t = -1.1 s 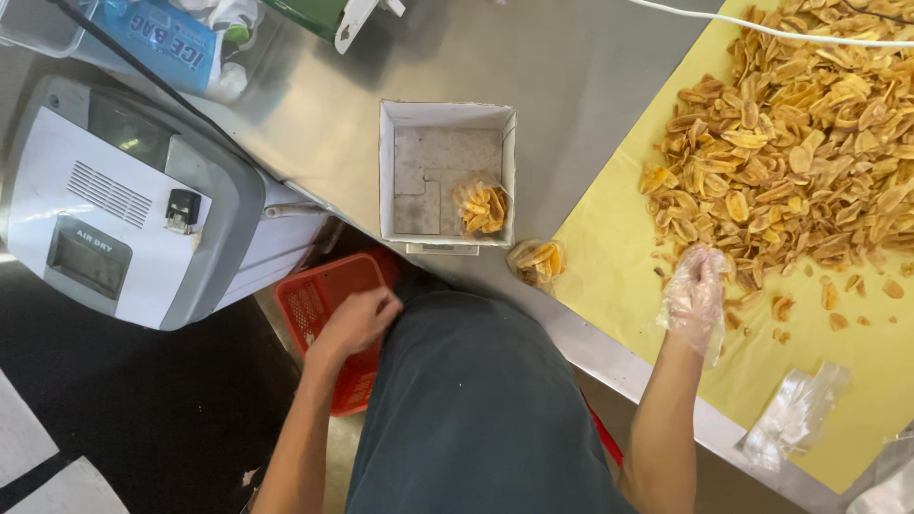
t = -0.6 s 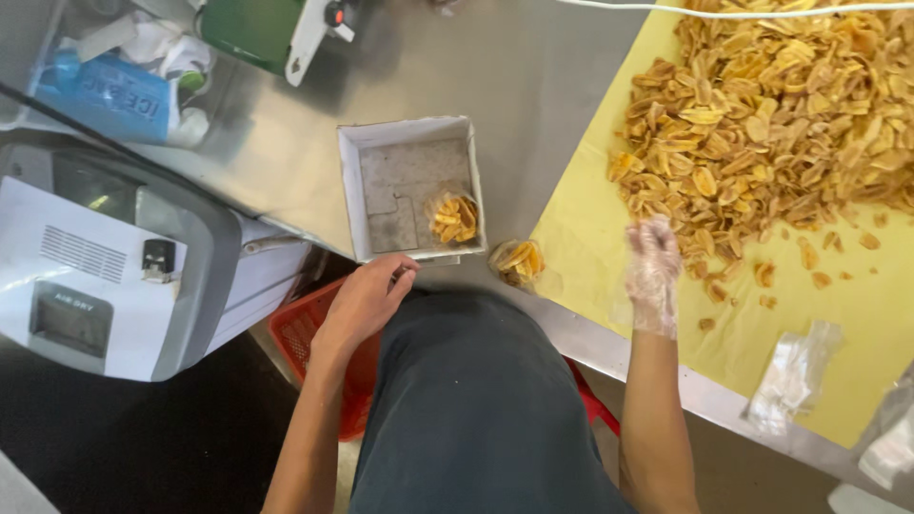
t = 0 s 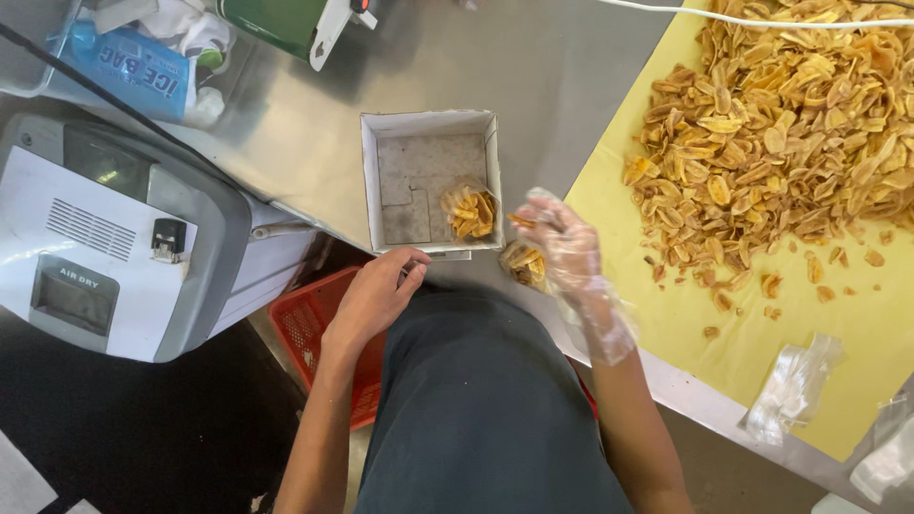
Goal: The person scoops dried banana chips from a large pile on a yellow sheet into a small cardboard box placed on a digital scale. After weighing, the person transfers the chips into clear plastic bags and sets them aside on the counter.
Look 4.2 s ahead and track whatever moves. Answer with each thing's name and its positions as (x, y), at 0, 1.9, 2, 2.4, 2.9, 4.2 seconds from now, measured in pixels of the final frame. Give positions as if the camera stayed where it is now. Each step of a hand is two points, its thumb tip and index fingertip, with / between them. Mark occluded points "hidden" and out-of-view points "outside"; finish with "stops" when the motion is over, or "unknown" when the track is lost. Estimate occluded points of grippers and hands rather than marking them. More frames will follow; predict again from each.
clear bag of banana chips: (468, 210) hidden outside outside outside hidden
right hand: (531, 220)/(531, 194) (630, 279)/(635, 267) (637, 295)/(639, 287) (634, 308)/(637, 306) (621, 301)/(624, 300) (621, 283)/(634, 274)

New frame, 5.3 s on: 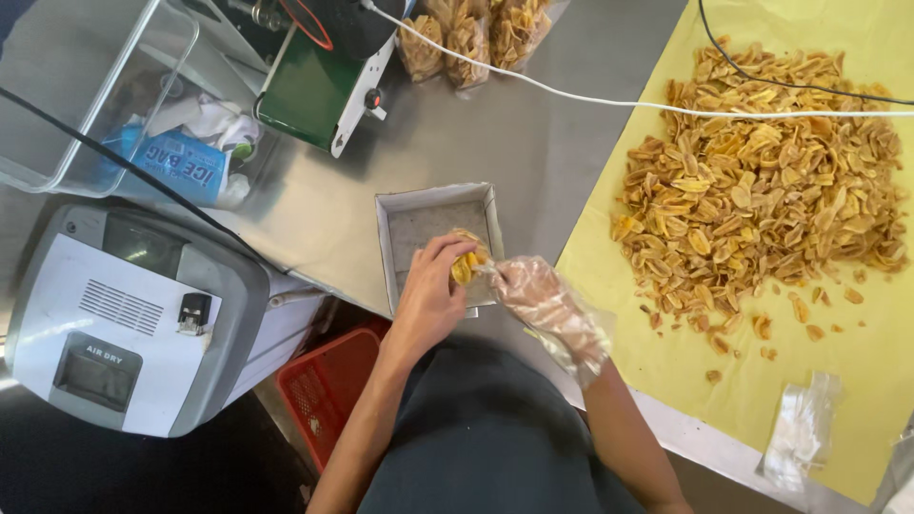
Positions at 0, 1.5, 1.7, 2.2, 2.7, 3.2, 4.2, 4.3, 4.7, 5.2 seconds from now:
clear bag of banana chips: (467, 261) (483, 246) stops
left hand: (454, 282)/(471, 242) (416, 265)/(417, 242) (423, 267)/(426, 244) (420, 282)/(423, 259) (395, 311)/(394, 289) (399, 340)/(399, 321) (440, 310)/(442, 291) (435, 313)/(437, 294) (426, 312)/(428, 295) (430, 307)/(433, 290)
right hand: (496, 273)/(498, 275) (702, 245)/(710, 238) (703, 252)/(716, 246) (498, 239)/(503, 225) (582, 214)/(586, 203) (666, 246)/(689, 230) (506, 241)/(515, 219) (499, 247)/(505, 225) (512, 238)/(523, 226) (509, 240)/(519, 236)

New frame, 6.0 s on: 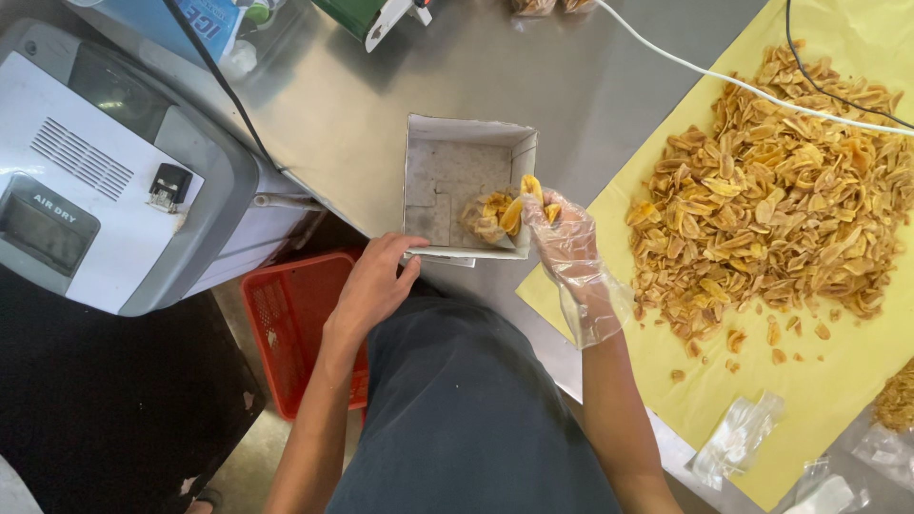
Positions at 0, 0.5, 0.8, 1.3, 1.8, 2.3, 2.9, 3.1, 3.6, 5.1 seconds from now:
left hand: (418, 261)/(423, 243) (419, 262)/(423, 243) (417, 262)/(422, 244) (416, 261)/(422, 243) (415, 261)/(421, 243) (415, 261)/(420, 243) (415, 261)/(419, 245) (414, 261)/(420, 243) (414, 260)/(419, 242) (512, 188)/(509, 184)
right hand: (525, 202)/(528, 196) (528, 215)/(532, 205) (532, 215)/(536, 210) (552, 208)/(548, 198) (523, 211)/(528, 198) (515, 217)/(522, 202) (525, 210)/(530, 198) (525, 209)/(530, 196) (529, 208)/(529, 195) (591, 277)/(597, 275)

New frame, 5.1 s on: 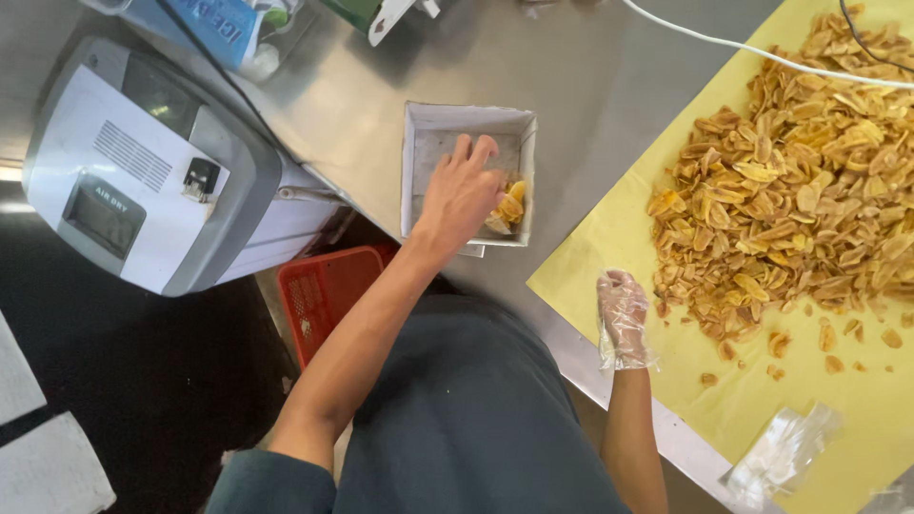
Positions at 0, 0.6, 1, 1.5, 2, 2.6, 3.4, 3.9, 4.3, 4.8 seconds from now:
clear bag of banana chips: (504, 207) (504, 207) (504, 207) (504, 207) (504, 207) (504, 207) (480, 224) (673, 41) (608, 106) (631, 18)
left hand: (492, 195)/(488, 191) (500, 197)/(496, 192) (497, 231)/(489, 219) (505, 234)/(502, 225) (500, 196)/(493, 193) (408, 288)/(397, 292) (387, 343)/(398, 337) (383, 342)/(391, 344) (366, 331)/(383, 339) (375, 325)/(389, 337)
right hand: (602, 279)/(610, 276) (575, 244)/(587, 227) (510, 223)/(508, 217) (544, 230)/(539, 222) (639, 251)/(639, 244) (718, 263)/(726, 250) (481, 223)/(482, 225) (738, 17)/(748, 9) (627, 89)/(640, 93) (660, 86)/(664, 69)

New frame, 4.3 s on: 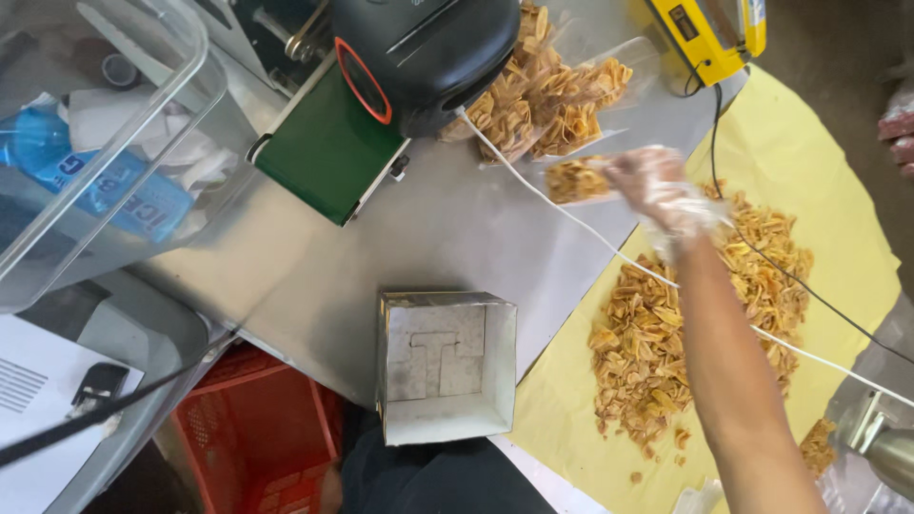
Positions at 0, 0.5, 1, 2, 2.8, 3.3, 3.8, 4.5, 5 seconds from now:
clear bag of banana chips: (583, 180) (606, 113) stops
small clear plastic bag: hidden hidden hidden (720, 439) (758, 493) (736, 477) outside (774, 491) (732, 431)
left hand: (354, 421)/(369, 422) (368, 416)/(381, 423) (387, 385)/(377, 391) (626, 424)/(610, 413) outside/(739, 510) (758, 482)/(746, 475) (765, 511)/(761, 495) (749, 486)/(761, 461) outside/(795, 494)
right hand: (602, 169)/(610, 170) (657, 188)/(659, 173) (656, 444)/(674, 438) (712, 462)/(707, 446) outside/(738, 502) (711, 510)/(715, 487) (763, 504)/(767, 498) (788, 506)/(802, 507) (681, 485)/(676, 452)

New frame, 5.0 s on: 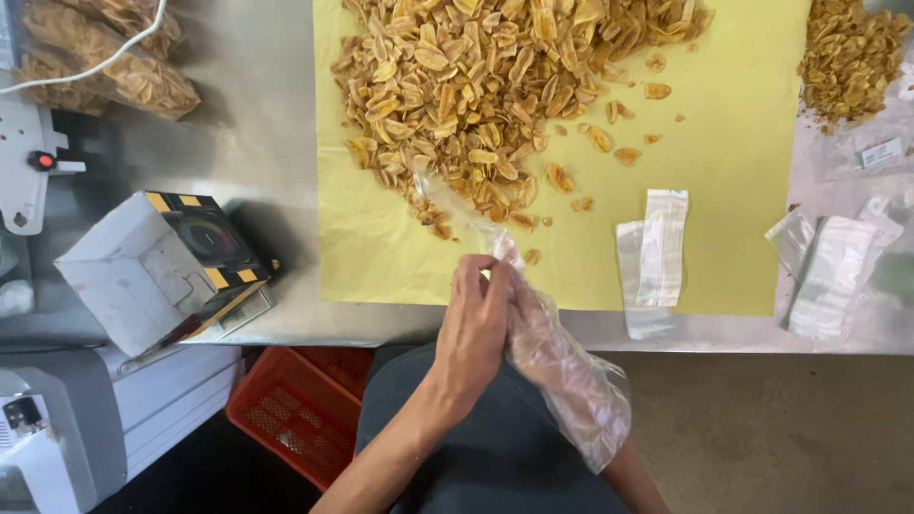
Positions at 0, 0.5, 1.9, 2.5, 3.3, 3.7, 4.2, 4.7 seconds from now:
small clear plastic bag: (468, 226) (522, 205) (446, 284) (394, 289) (399, 268) (432, 204) (438, 181) (450, 164)
handful of banana chips: hidden hidden hidden hidden (502, 141) (501, 136) (456, 166) hidden
left hand: (496, 305)/(509, 252) (529, 311)/(525, 300) (430, 285)/(427, 276) (365, 292)/(373, 266) (372, 273)/(382, 244) (411, 222)/(411, 180) (445, 204)/(434, 140) (442, 201)/(437, 144)
right hand: (499, 307)/(494, 276) (537, 292)/(558, 242) (449, 287)/(450, 275) (470, 202)/(490, 158) (475, 124)/(518, 113) (489, 131)/(511, 113) (443, 195)/(432, 156) (482, 173)/(440, 133)

